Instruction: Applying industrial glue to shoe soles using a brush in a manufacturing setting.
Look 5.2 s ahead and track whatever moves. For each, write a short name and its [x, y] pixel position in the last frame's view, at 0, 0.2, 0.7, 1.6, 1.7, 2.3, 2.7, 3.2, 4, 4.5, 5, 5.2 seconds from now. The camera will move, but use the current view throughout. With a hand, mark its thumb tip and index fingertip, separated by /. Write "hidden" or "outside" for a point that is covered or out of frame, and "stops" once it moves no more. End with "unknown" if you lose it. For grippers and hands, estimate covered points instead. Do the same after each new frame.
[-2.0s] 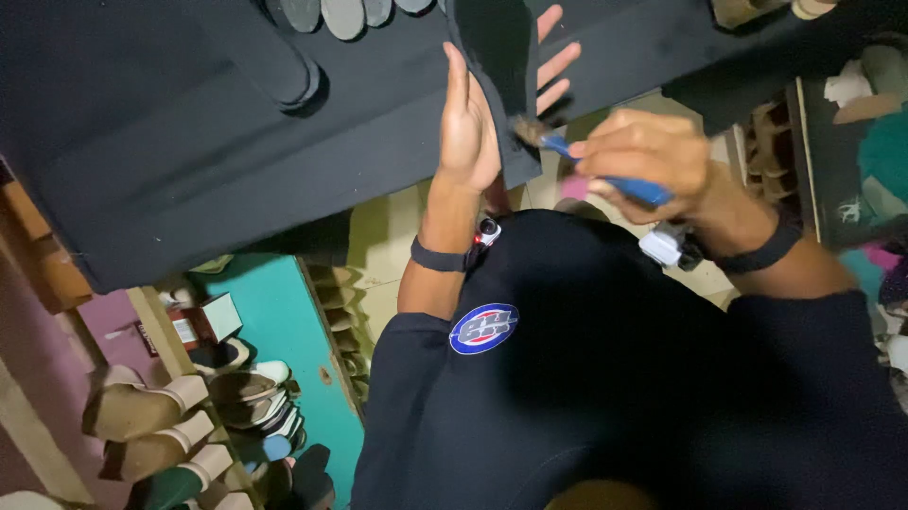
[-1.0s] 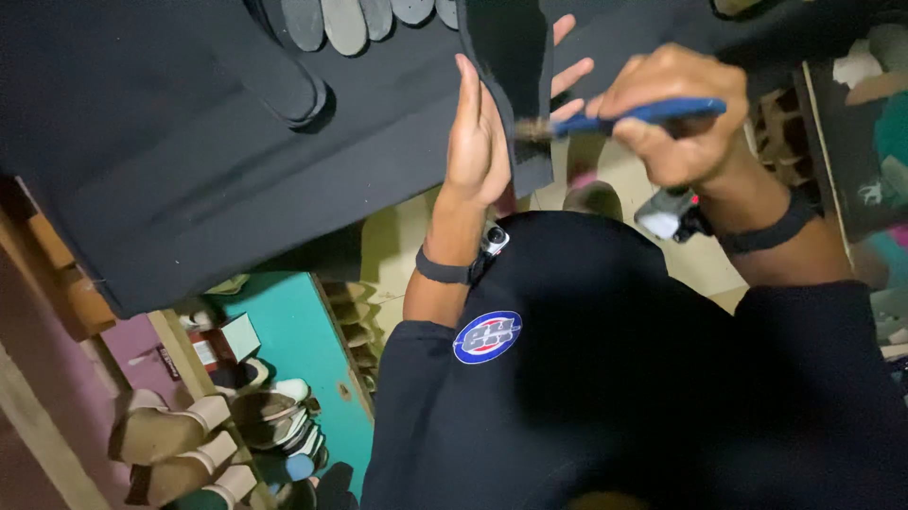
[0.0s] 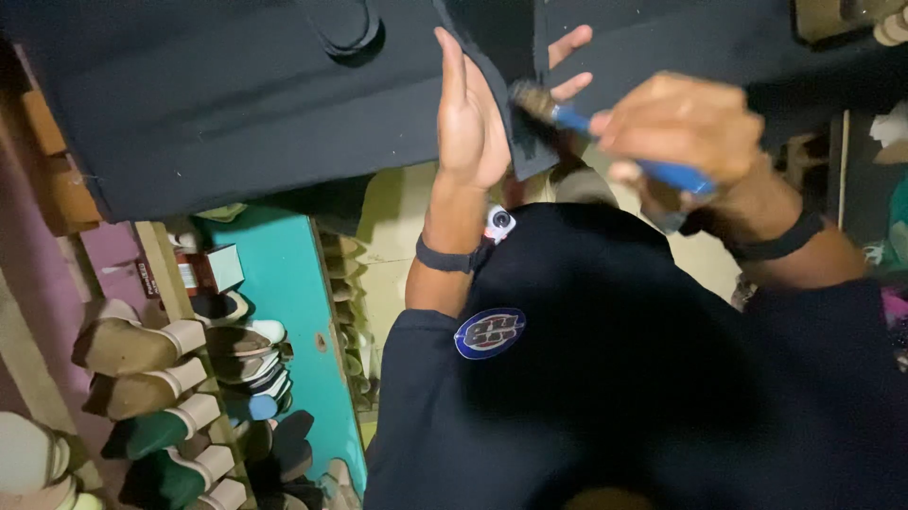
black pointed shoe sole: [506, 40] [509, 32] [524, 30] [537, 35] [533, 34] [530, 38] [544, 42] [553, 50] [554, 59] [540, 56] [563, 63] [578, 74]
blue-handled glue brush: [613, 137] [613, 190] [619, 187] [648, 158] [642, 161] [651, 148] [696, 116] [703, 88] [672, 135] [629, 167] [686, 123] [669, 108]
left hand: [437, 33]/outside [437, 28]/outside [448, 22]/outside [458, 27]/outside [457, 28]/outside [455, 25]/outside [465, 30]/outside [492, 41]/[579, 21] [492, 46]/[574, 8] [482, 49]/[557, 10] [505, 49]/[589, 33] [531, 61]/[599, 52]
right hand: [605, 166]/[611, 140] [597, 210]/[600, 188] [609, 220]/[615, 195] [641, 168]/[644, 147] [638, 172]/[640, 150] [661, 135]/[651, 127] [723, 104]/[712, 89] [710, 78]/[710, 64] [662, 129]/[672, 121] [613, 195]/[624, 178] [667, 135]/[686, 110] [652, 143]/[676, 117]

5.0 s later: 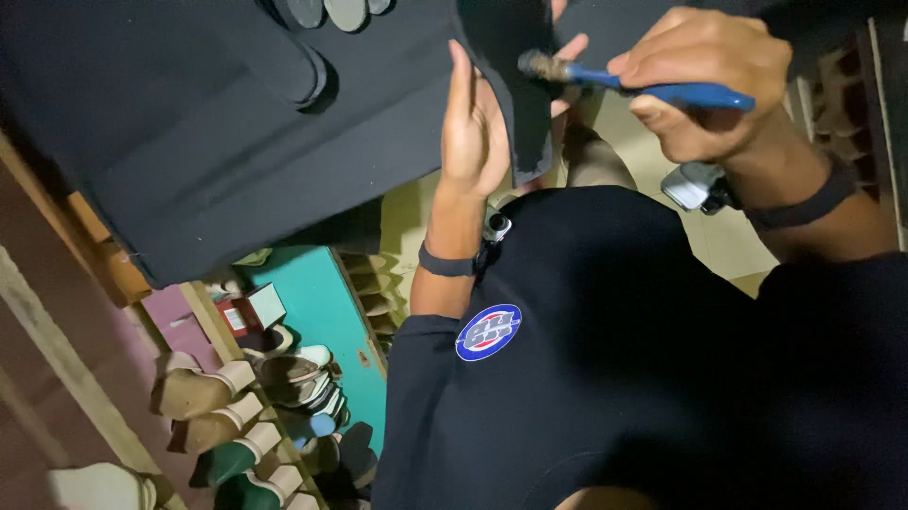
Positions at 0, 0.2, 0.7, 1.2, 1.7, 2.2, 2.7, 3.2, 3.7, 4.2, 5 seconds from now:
black pointed shoe sole: [511, 47] [530, 54] [513, 52] [515, 53] [517, 49] [522, 38] [515, 41] [498, 41] [495, 44] [484, 39] [435, 32]
blue-handled glue brush: [633, 85] [609, 74] [598, 162] [602, 171] [600, 150] [631, 126] [605, 158] [600, 148] [630, 144] [624, 146] [616, 161]
left hand: [449, 47]/[530, 11] [479, 53]/[547, 26] [462, 51]/[527, 18] [464, 52]/[529, 21] [465, 43]/[535, 14] [454, 31]/outside [458, 37]/outside [432, 34]/[518, 12] [429, 39]/[516, 14] [415, 34]/[497, 8] [380, 50]/outside
right hand: [617, 101]/[630, 72] [602, 113]/[618, 82] [592, 188]/[593, 167] [594, 194]/[596, 177] [592, 176]/[598, 159] [626, 141]/[631, 113] [602, 187]/[607, 165] [600, 175]/[604, 148] [630, 152]/[635, 137] [617, 153]/[624, 138] [614, 168]/[614, 153]

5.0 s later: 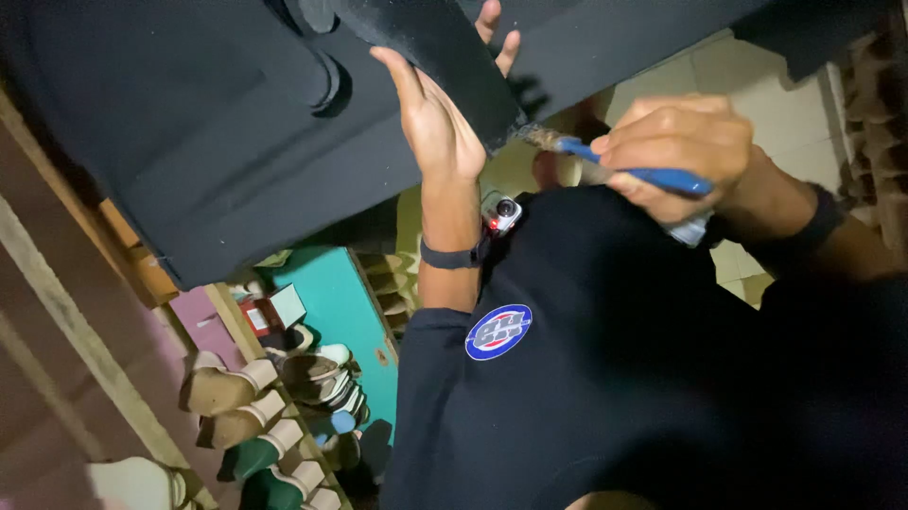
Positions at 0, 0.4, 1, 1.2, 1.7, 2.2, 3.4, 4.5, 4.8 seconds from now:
black pointed shoe sole: [430, 34] [418, 42] [428, 41] [451, 46] [530, 72] [545, 73] [549, 74] [533, 79] [543, 79]
blue-handled glue brush: [613, 159] [593, 180] [605, 170] [636, 153] [660, 145] [674, 100] [641, 128] [587, 153] [610, 126]
left hand: [376, 54]/outside [375, 74]/[429, 7] [379, 72]/[440, 8] [397, 76]/[458, 13] [460, 80]/[555, 30] [476, 79]/[562, 42] [490, 51]/[566, 17] [479, 62]/[552, 38] [485, 58]/[558, 24]
right hand: [612, 166]/[611, 151] [587, 194]/[592, 178] [603, 191]/[612, 172] [634, 161]/[639, 147] [646, 146]/[656, 131] [662, 103]/[680, 88] [638, 133]/[641, 116] [583, 175]/[589, 158] [599, 149]/[610, 127]

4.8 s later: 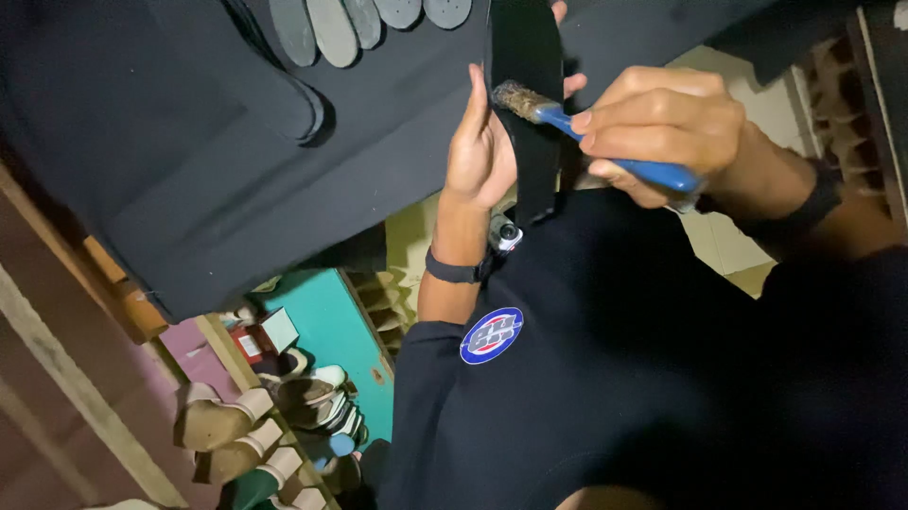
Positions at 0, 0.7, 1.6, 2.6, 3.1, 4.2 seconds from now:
black pointed shoe sole: [526, 88] [539, 90] [530, 92] [542, 95] [538, 107] [615, 102]
blue-handled glue brush: [593, 136] [602, 98] [608, 94] [629, 60] [672, 85] outside
left hand: [468, 70]/[538, 33] [492, 73]/[540, 28] [472, 81]/[538, 48] [487, 85]/[538, 37] [486, 84]/[570, 96] [564, 71]/[645, 55]
right hand: [584, 159]/[593, 137] [589, 125]/[598, 108] [592, 117]/[607, 91] [603, 90]/[628, 64] [664, 90]/[681, 62] outside

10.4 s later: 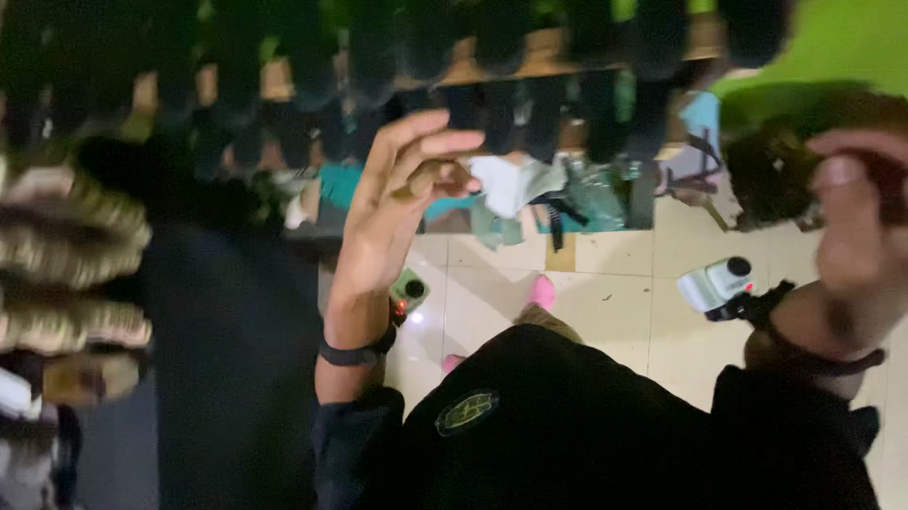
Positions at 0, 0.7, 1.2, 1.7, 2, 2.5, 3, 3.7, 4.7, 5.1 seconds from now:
blue-handled glue brush: hidden hidden hidden [80, 206] [80, 206] [80, 206] [80, 206] [80, 206] [80, 206] [103, 194]
left hand: [419, 189]/[433, 119] [61, 478]/[59, 453] outside outside outside outside outside outside outside outside
right hand: [786, 144]/[781, 143] [186, 244]/[183, 242] outside outside outside outside outside outside outside outside

